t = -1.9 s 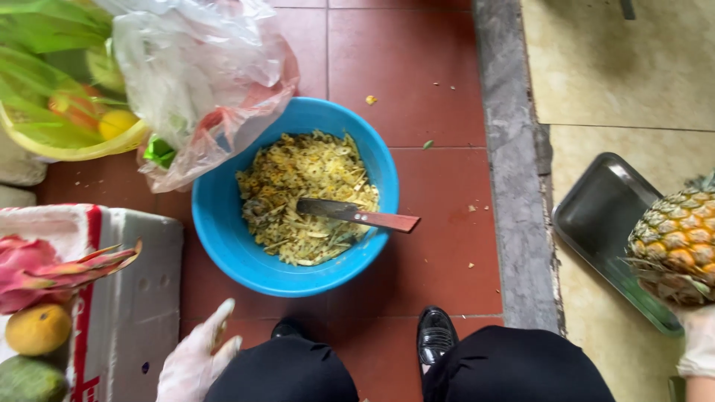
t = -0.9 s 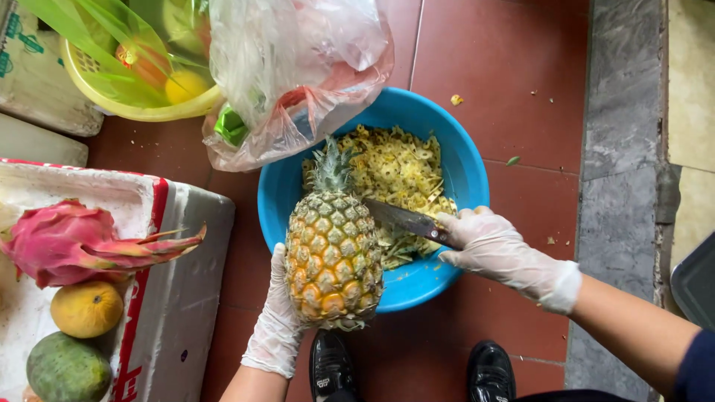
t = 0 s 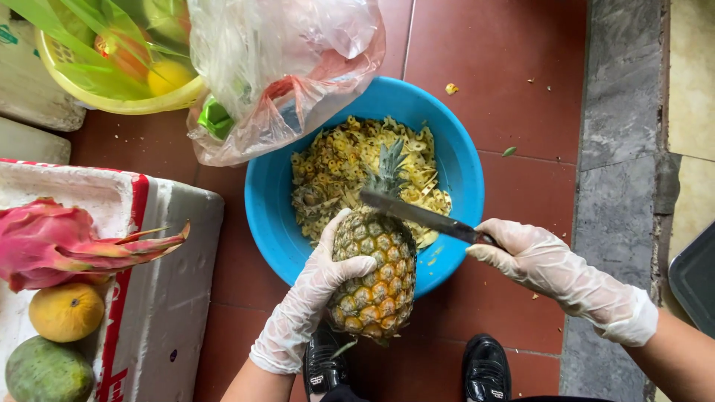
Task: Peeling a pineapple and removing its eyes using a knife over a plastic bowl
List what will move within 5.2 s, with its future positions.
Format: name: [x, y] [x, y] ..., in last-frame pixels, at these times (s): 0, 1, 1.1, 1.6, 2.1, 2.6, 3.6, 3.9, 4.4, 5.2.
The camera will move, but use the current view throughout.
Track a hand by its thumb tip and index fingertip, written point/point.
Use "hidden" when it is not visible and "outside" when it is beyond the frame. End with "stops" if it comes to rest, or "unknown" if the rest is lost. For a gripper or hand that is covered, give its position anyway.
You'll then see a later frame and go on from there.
pineapple: [373, 271] [376, 270] [381, 267] [373, 273] [369, 270] [382, 276] [374, 280] [364, 280] [359, 278] [389, 289]
knife with wooden handle: [444, 224] [408, 205] [402, 202] [413, 189] [400, 211] [396, 191] [418, 226] [413, 224] [389, 216] [426, 227]
left hand: [370, 262]/[349, 209] [400, 253]/[365, 213] [400, 246]/[367, 211] [391, 263]/[350, 213] [389, 253]/[343, 214] [398, 266]/[360, 215] [376, 246]/[369, 216] [386, 249]/[363, 214] [377, 241]/[348, 220] [367, 257]/[363, 237]
right hand: [473, 252]/[477, 242] [412, 214]/[437, 214] [404, 212]/[430, 211] [417, 196]/[448, 209] [405, 216]/[434, 220] [392, 195]/[419, 208] [417, 239]/[421, 237] [431, 232]/[446, 234] [398, 220]/[430, 226] [421, 245]/[427, 253]

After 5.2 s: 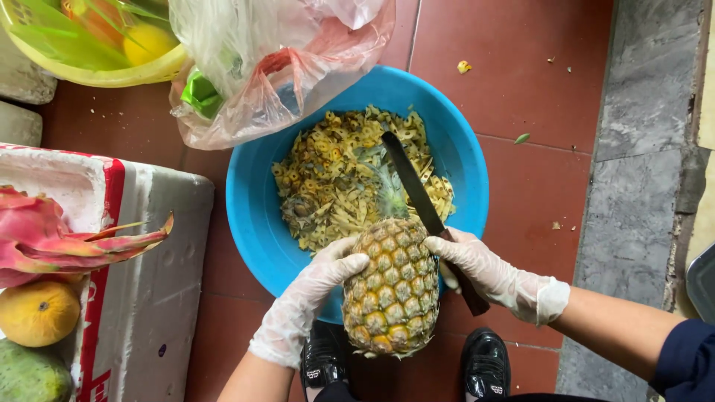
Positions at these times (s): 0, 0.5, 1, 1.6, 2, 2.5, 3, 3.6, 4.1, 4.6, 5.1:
pineapple: [391, 287] [373, 287] [368, 283] [381, 282] [394, 282] [376, 285] [385, 284] [365, 279] [372, 283] [387, 295] [370, 301]
knife with wooden handle: [430, 218] [432, 222] [417, 215] [382, 193] [429, 216] [438, 207] [426, 211] [423, 222] [409, 187] [425, 217] [422, 238]
left hand: [369, 255]/[364, 229] [380, 253]/[369, 218] [368, 249]/[342, 219] [401, 251]/[379, 214] [369, 252]/[361, 224] [378, 254]/[369, 231] [405, 254]/[380, 224] [385, 254]/[341, 213] [393, 260]/[355, 220] [380, 259]/[371, 229] [387, 269]/[351, 232]
right hand: [426, 240]/[432, 247] [457, 239]/[474, 237] [428, 225]/[460, 232] [390, 198]/[419, 209] [427, 240]/[432, 252] [454, 228]/[462, 226] [431, 220]/[460, 227] [442, 233]/[473, 241] [407, 194]/[420, 225] [420, 253]/[414, 246] [437, 254]/[464, 258]

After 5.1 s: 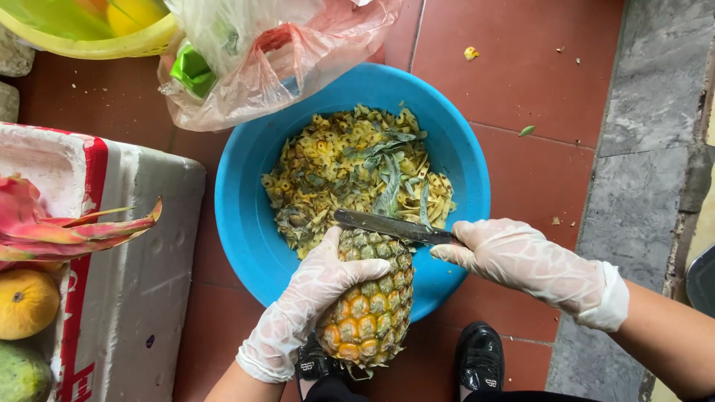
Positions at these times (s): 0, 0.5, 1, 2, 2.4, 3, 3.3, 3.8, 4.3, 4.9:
pineapple: [368, 296] [375, 297] [385, 303] [361, 298] [360, 300] [358, 308] [360, 308] [350, 300] [342, 298] [354, 189]
knife with wooden handle: [422, 232] [408, 183] [419, 218] [421, 195] [416, 209] [401, 214] [395, 210] [486, 211] [625, 234] [592, 188]
left hand: [387, 264]/[350, 224] [404, 272]/[361, 222] [413, 277]/[362, 225] [369, 273]/[349, 223] [361, 280]/[360, 225] [355, 287]/[365, 228] [359, 288]/[371, 227] [339, 277]/[345, 226] [323, 273]/[333, 225] [386, 222]/[351, 168]
right hand: [438, 249]/[465, 253] [414, 193]/[451, 217] [423, 224]/[461, 235] [432, 196]/[464, 240] [422, 213]/[461, 242] [419, 238]/[428, 224] [415, 245]/[437, 230] [496, 204]/[502, 238] [651, 232]/[650, 256] [610, 211]/[597, 211]

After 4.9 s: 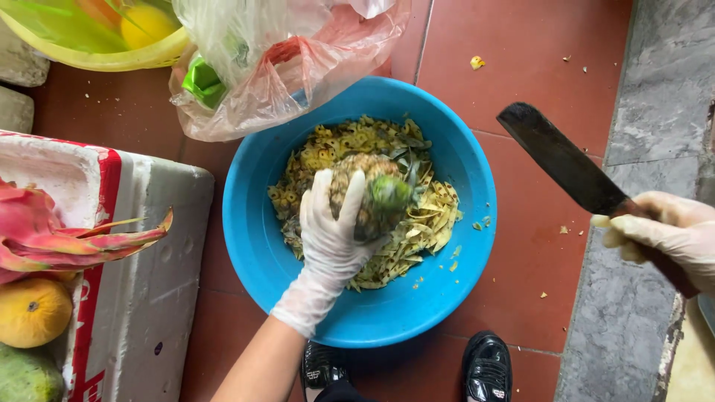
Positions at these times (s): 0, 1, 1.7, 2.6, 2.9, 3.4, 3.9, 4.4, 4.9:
pineapple: [360, 195] [346, 222] [345, 231] [331, 211] [340, 204] [345, 197] [347, 194] [348, 201] [343, 202]
knife with wooden handle: [598, 195] [519, 216] [560, 204] [422, 173] [379, 218] [370, 231] [374, 215] [372, 226] [362, 216]
left hand: [391, 229]/[357, 175] [321, 251]/[360, 249] [336, 260]/[354, 259] [330, 262]/[273, 209] [348, 251]/[285, 193] [360, 228]/[318, 204] [353, 232]/[320, 215] [363, 237]/[302, 201] [346, 246]/[284, 189]
right hand: [616, 219]/[603, 219] [542, 253]/[551, 249] [591, 242]/[613, 227] [445, 212]/[439, 226] [390, 245]/[401, 242] [383, 254]/[403, 254] [382, 235]/[405, 252] [375, 242]/[405, 249] [366, 233]/[390, 246]

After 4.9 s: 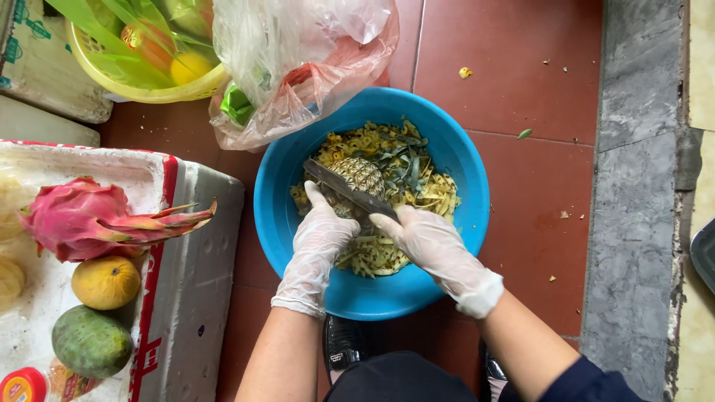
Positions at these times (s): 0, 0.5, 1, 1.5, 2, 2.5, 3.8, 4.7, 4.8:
pineapple: [354, 192] [350, 197] [343, 199] [344, 197] [347, 198] [343, 207] [356, 198] [353, 199] [351, 202]
knife with wooden handle: [371, 202] [360, 190] [356, 172] [362, 173] [365, 166] [376, 175] [354, 176] [378, 192] [370, 183]
left hand: [359, 228]/[305, 185] [354, 236]/[306, 189] [351, 237]/[303, 189] [350, 239]/[302, 190] [348, 242]/[303, 191] [338, 250]/[298, 196] [365, 237]/[314, 191] [355, 240]/[310, 191] [355, 242]/[310, 192]
right hand: [374, 214]/[398, 229] [369, 202]/[391, 216] [367, 187]/[387, 205] [373, 184]/[394, 209] [363, 170]/[386, 206] [383, 187]/[393, 224] [365, 191]/[388, 215] [391, 207]/[410, 229] [381, 196]/[402, 222]

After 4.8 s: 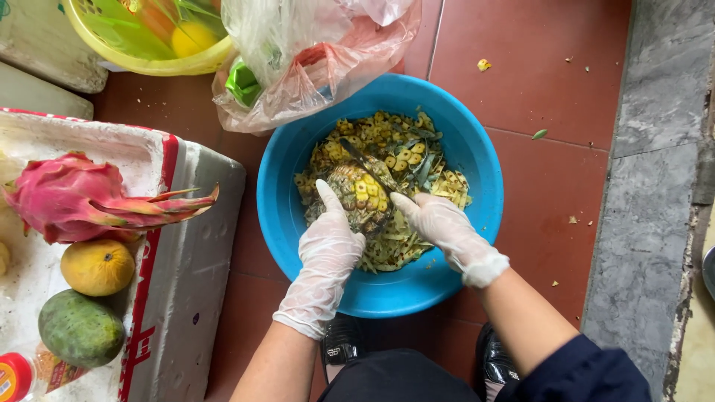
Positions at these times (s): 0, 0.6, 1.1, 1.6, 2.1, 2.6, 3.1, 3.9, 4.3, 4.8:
knife with wooden handle: [379, 178] [398, 193] [392, 218] [389, 171] [399, 216] [403, 202] [395, 191] [393, 182] [430, 209] [389, 223]
left hand: [361, 238]/[317, 184] [340, 239]/[324, 171] [361, 216]/[342, 212] [375, 232]/[328, 194] [370, 227]/[326, 189] [373, 231]/[327, 192] [367, 235]/[323, 196] [360, 249]/[318, 206] [352, 237]/[313, 203] [356, 226]/[315, 203]
right hand: [391, 192]/[409, 220] [410, 203]/[420, 238] [405, 240]/[428, 242] [393, 181]/[415, 212] [407, 231]/[430, 247] [407, 216]/[427, 238] [405, 206]/[425, 243] [396, 192]/[407, 228] [428, 192]/[421, 236] [406, 246]/[425, 255]

